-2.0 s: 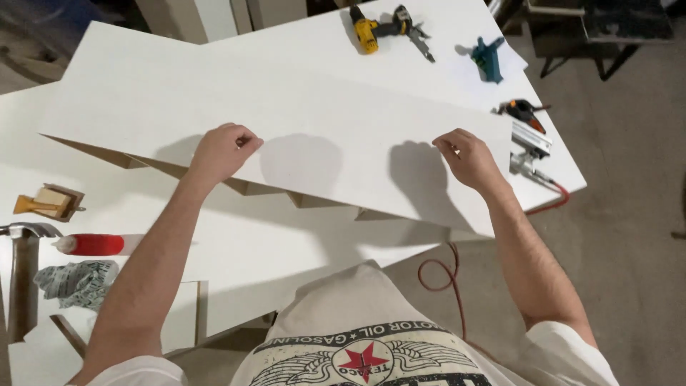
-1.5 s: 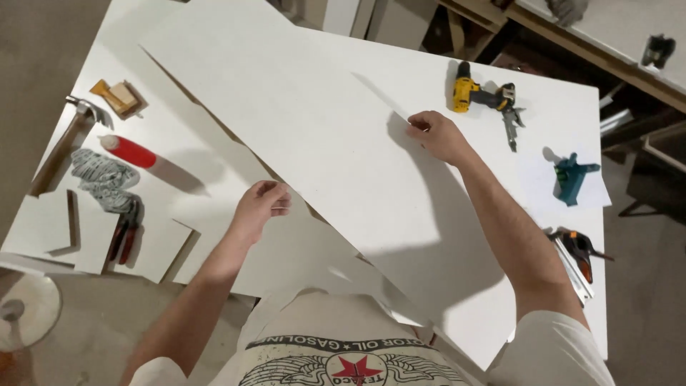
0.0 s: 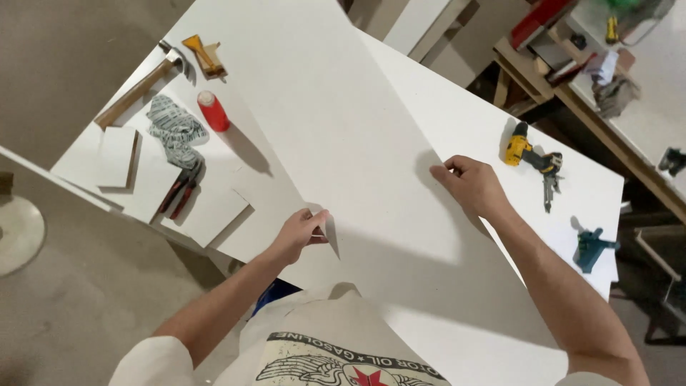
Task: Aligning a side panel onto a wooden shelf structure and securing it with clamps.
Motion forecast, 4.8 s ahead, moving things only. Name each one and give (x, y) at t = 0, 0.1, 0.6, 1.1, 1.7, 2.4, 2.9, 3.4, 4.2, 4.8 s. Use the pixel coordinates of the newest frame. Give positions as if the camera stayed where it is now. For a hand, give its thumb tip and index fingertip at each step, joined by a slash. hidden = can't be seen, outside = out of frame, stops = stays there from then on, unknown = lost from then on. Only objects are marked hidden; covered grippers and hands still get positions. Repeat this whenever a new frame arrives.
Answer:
white wooden shelf unit with dividers: (370, 188) (357, 196) (354, 210) (357, 203) (359, 195) (372, 180) (396, 216) (398, 213) (371, 188) (383, 175)
left hand: (326, 212)/(323, 220) (315, 216)/(311, 227) (301, 221)/(292, 234) (311, 206)/(307, 213) (323, 199)/(314, 192) (333, 207)/(313, 184) (367, 204)/(330, 179) (358, 169)/(333, 139) (340, 174)/(312, 148) (351, 319)/(338, 302)
right hand: (434, 173)/(442, 179) (422, 184)/(430, 186) (412, 265)/(431, 268) (379, 269)/(395, 266) (370, 269)/(384, 266) (420, 316)/(437, 308) outside (411, 366)/(424, 377) (346, 317)/(358, 317) (399, 76)/(403, 64)

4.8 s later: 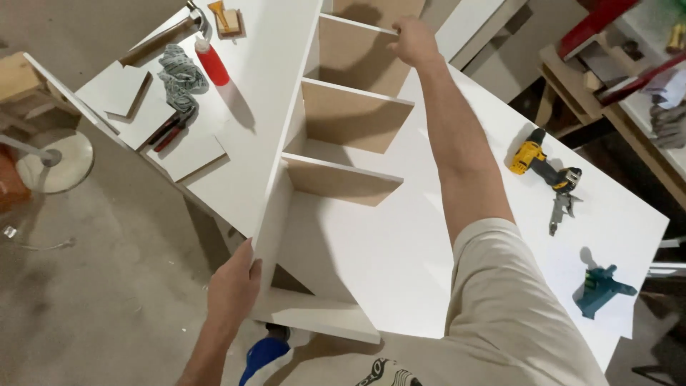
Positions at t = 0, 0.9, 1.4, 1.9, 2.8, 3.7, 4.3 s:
white wooden shelf unit with dividers: (338, 134) (347, 135) (363, 152) (341, 180) (347, 239) (379, 218) (296, 201)
left hand: (257, 262)/(253, 244) (208, 241)/(208, 228) (186, 222)/(179, 211) (105, 234)/(120, 229) (158, 192)/(172, 179) (206, 139)/(221, 127) (185, 112)/(183, 112)
right hand: (388, 46)/(396, 34) (423, 67)/(422, 70) (447, 112)/(453, 121) (431, 161)/(434, 165) (450, 259)/(452, 259) (475, 261)/(476, 259) (296, 233)/(294, 244)

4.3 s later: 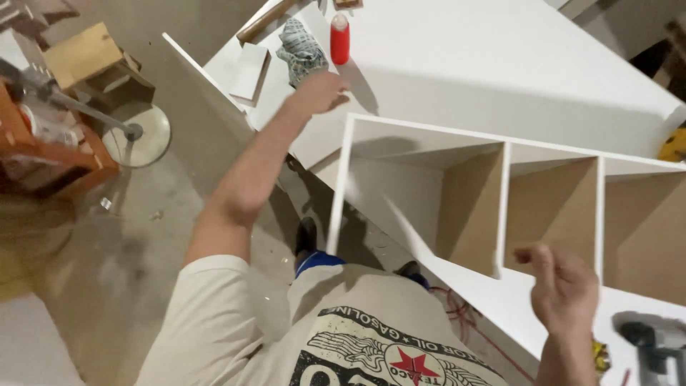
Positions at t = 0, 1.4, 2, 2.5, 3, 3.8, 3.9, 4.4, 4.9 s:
white wooden shelf unit with dividers: (525, 209) (488, 140) (537, 152) (538, 147) (535, 118) (518, 114) (521, 110) (509, 114) (536, 158)
left hand: (347, 102)/(342, 101) (317, 115)/(327, 106) (333, 109)/(324, 118) (335, 73)/(328, 86) (355, 12)/(350, 23) (435, 71)/(428, 64) (454, 86)/(444, 72) (449, 70)/(437, 71) (441, 223)/(442, 222)
right hand: (537, 244)/(518, 252) (348, 39)/(365, 58) (684, 239)/(681, 239) outside outside outside outside (682, 349)/(675, 357) (504, 278)/(471, 266)

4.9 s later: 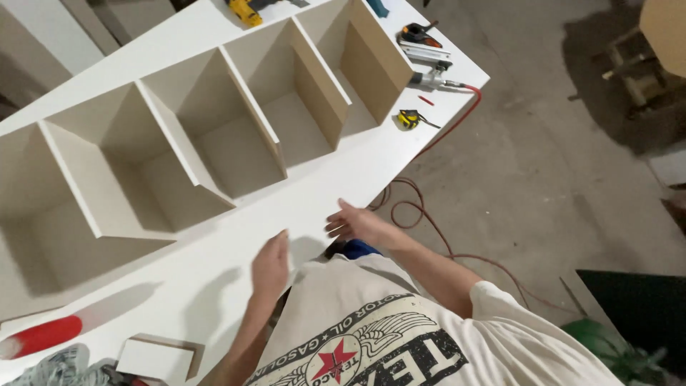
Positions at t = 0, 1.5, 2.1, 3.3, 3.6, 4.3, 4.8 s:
small white board offcut: (156, 360) (156, 360) (156, 360) (140, 368) (167, 353) outside (185, 336)
left hand: (284, 243)/(284, 239) (376, 279)/(381, 286) outside outside outside outside outside
right hand: (340, 196)/(328, 216) (375, 218)/(377, 220) outside outside/(150, 360) (161, 378)/(176, 362) outside (203, 362)/(206, 326)

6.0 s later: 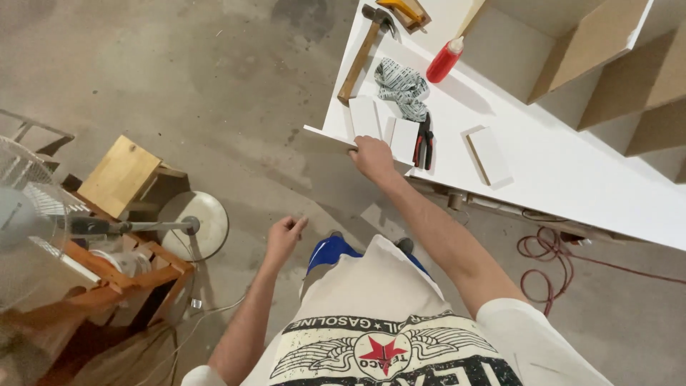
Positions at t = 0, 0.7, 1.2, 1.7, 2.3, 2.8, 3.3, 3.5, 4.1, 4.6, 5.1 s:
long white side panel: (348, 169) (357, 211) (481, 268) outside (536, 340) (557, 344) (499, 324) (516, 320) (641, 233) (629, 181) (602, 162)
left hand: (304, 220)/(303, 230) (295, 206)/(292, 206) (385, 236)/(389, 231) (481, 348)/(488, 357) (588, 359)/(568, 333) (602, 315)/(549, 297) (532, 311)/(492, 297) (556, 304)/(511, 273) (632, 229)/(647, 197) (635, 141)/(618, 131) (582, 110)/(571, 99)
right hand: (353, 152)/(356, 146) (358, 206)/(362, 200) (657, 378)/(669, 374) outside outside outside outside outside outside outside outside

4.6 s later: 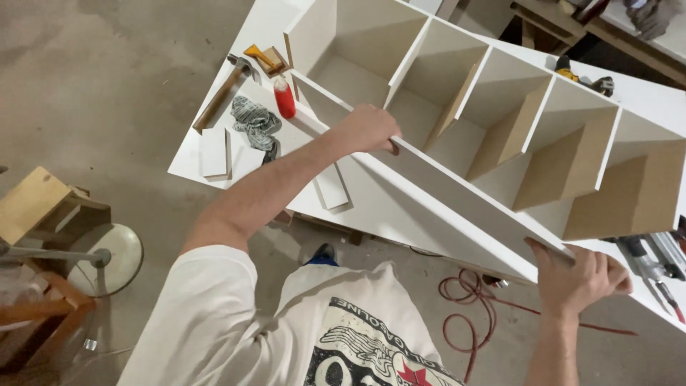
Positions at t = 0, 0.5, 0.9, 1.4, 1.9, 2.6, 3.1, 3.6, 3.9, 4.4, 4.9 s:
long white side panel: (450, 204) (435, 183) (430, 171) (426, 165) (429, 154) (426, 144) (427, 140) (431, 156) (481, 168) (487, 172) (489, 168)
left hand: (398, 156)/(380, 146) (381, 134)/(370, 124) (376, 126)/(363, 115) (374, 113)/(364, 107) (375, 107)/(367, 102) (379, 112)/(361, 105) (378, 107)/(357, 102) (345, 95)/(362, 107) (395, 112)/(390, 104) (598, 209)/(590, 192) (604, 210)/(588, 201)
right hand: (529, 238)/(566, 253) (490, 207)/(523, 213) (480, 195)/(512, 198) (487, 183)/(511, 185) (481, 176)/(505, 176) (478, 170)/(507, 170) (492, 163)/(518, 161) (631, 250)/(645, 253) (653, 245)/(659, 246) (595, 252)/(599, 250) (582, 253)/(584, 251)

